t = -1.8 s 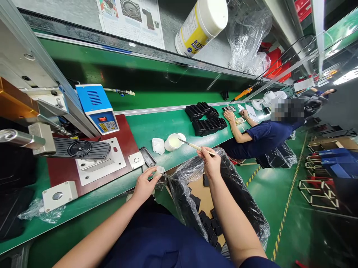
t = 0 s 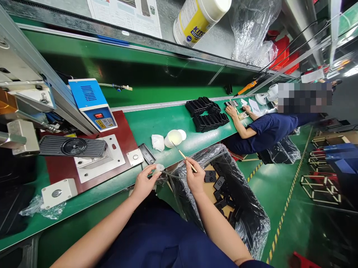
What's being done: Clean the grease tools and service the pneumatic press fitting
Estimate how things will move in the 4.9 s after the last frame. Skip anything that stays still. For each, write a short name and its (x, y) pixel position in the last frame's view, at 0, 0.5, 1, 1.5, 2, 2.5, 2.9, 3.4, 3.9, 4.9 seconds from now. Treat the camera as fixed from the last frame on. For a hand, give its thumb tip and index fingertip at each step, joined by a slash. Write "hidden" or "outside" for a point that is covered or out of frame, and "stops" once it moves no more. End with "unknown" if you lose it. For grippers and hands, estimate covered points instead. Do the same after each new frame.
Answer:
cream utility knife: (184, 156) (194, 157) (192, 147) (207, 147) (200, 148) (194, 156) (189, 152) (197, 158) (189, 155) (183, 151)
right hand: (188, 164)/(186, 159) (195, 161)/(191, 157) (197, 146)/(196, 147) (212, 146)/(211, 147) (203, 151)/(201, 149) (196, 162)/(192, 159) (198, 153)/(198, 154) (204, 161)/(203, 162) (192, 161)/(188, 159) (185, 161)/(180, 158)

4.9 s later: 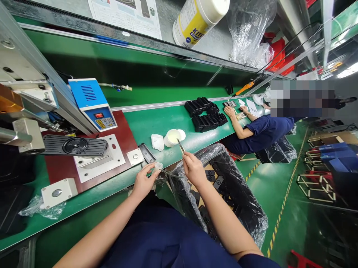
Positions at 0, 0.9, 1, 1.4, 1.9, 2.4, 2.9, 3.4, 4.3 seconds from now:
cream utility knife: (183, 150) (201, 159) (203, 157) (198, 156) (196, 157) (188, 154) (176, 149) (161, 147) (148, 152)
translucent syringe barrel with air hose: (157, 168) (147, 161) (148, 160) (152, 155) (171, 167) (169, 162) (169, 157) (155, 153) (140, 161)
left hand: (158, 170)/(159, 165) (145, 157)/(149, 153) (145, 156)/(150, 153) (149, 152)/(153, 149) (175, 162)/(170, 159) (180, 162)/(174, 167) (182, 158)/(174, 159) (167, 152)/(159, 155) (153, 157)/(146, 164)
right hand: (185, 160)/(180, 157) (209, 163)/(208, 162) (212, 163)/(211, 162) (207, 163)/(206, 162) (201, 170)/(199, 164) (192, 167)/(192, 163) (182, 163)/(182, 160) (194, 142)/(195, 139) unknown

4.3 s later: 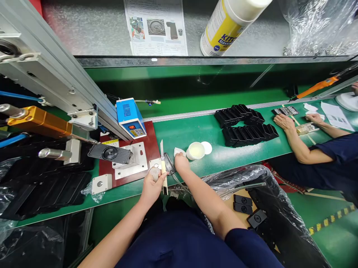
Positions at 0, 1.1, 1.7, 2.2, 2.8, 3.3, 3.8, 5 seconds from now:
cream utility knife: (163, 167) (175, 172) (178, 175) (162, 178) (170, 173) (174, 172) (175, 174) (175, 178)
translucent syringe barrel with air hose: (155, 174) (167, 176) (167, 182) (151, 175) (160, 172) (166, 172) (165, 173) (166, 176)
white cleaning wipe: hidden (178, 159) (190, 151) (189, 154) (183, 157) (182, 158) (185, 160) (184, 160)
left hand: (167, 173)/(160, 178) (173, 179)/(171, 182) (174, 182)/(172, 187) (163, 179)/(156, 180) (172, 174)/(166, 176) (180, 176)/(173, 179) (178, 177)/(171, 180) (179, 181)/(172, 182)

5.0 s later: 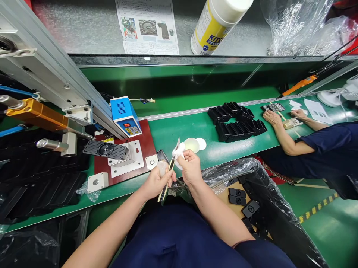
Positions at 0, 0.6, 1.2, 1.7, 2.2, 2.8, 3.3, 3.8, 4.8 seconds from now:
cream utility knife: (170, 170) (168, 168) (170, 166) (173, 166) (172, 172) (171, 171) (173, 174) (170, 176) (157, 168)
translucent syringe barrel with air hose: (162, 168) (159, 169) (162, 172) (167, 173) (163, 174) (160, 172) (164, 173) (161, 173) (149, 171)
white cleaning wipe: (179, 153) (180, 153) (178, 156) (180, 156) (190, 148) (177, 155) (179, 160) (175, 153) (170, 143)
left hand: (175, 172)/(168, 174) (172, 171)/(166, 174) (172, 175)/(171, 178) (171, 178)/(173, 178) (175, 177)/(169, 180) (174, 175)/(165, 176) (177, 178)/(168, 179) (175, 178)/(166, 180) (161, 173)/(158, 175)
right hand: (175, 155)/(183, 157) (177, 159)/(180, 155) (174, 162)/(177, 163) (177, 163)/(179, 163) (187, 151)/(189, 153) (177, 159)/(174, 158) (178, 163)/(175, 160) unknown

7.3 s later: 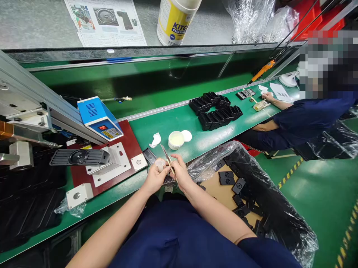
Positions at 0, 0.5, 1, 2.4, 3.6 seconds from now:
cream utility knife: (169, 164) (170, 168) (170, 167) (148, 174) (154, 154)
translucent syringe barrel with air hose: (160, 165) (157, 163) (156, 162) (138, 165) (142, 149)
white cleaning wipe: (155, 140) (155, 140) (155, 140) (151, 152) (154, 122)
left hand: (172, 166)/(167, 168) (170, 164)/(163, 165) (170, 162)/(162, 164) (152, 165)/(147, 167) (155, 145)/(147, 148)
right hand: (170, 162)/(171, 156) (171, 168)/(172, 154) (170, 168)/(172, 153) (147, 155)/(154, 149) (179, 144)/(180, 143)

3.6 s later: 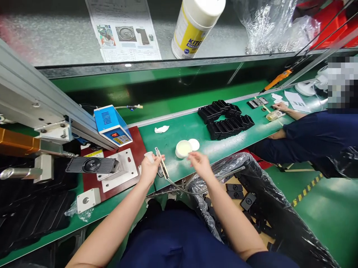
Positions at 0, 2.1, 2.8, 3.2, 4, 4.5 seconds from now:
cream utility knife: (162, 163) (135, 48) (135, 48) (135, 48) hidden hidden
translucent syringe barrel with air hose: (150, 159) (163, 167) (166, 171) (169, 172) (186, 169) (189, 168)
round white jar lid: (194, 144) (194, 144) (194, 145) (195, 145) (199, 163) (200, 165)
left hand: (164, 156)/(155, 158) (171, 163)/(172, 164) (175, 168)/(173, 171) (177, 170)/(175, 172) (194, 168)/(191, 168) (197, 168)/(194, 166)
right hand: (188, 156)/(188, 154) (207, 136)/(208, 135) (193, 152)/(193, 136) (194, 152)/(195, 136) (205, 166)/(208, 157) (203, 170)/(206, 170)

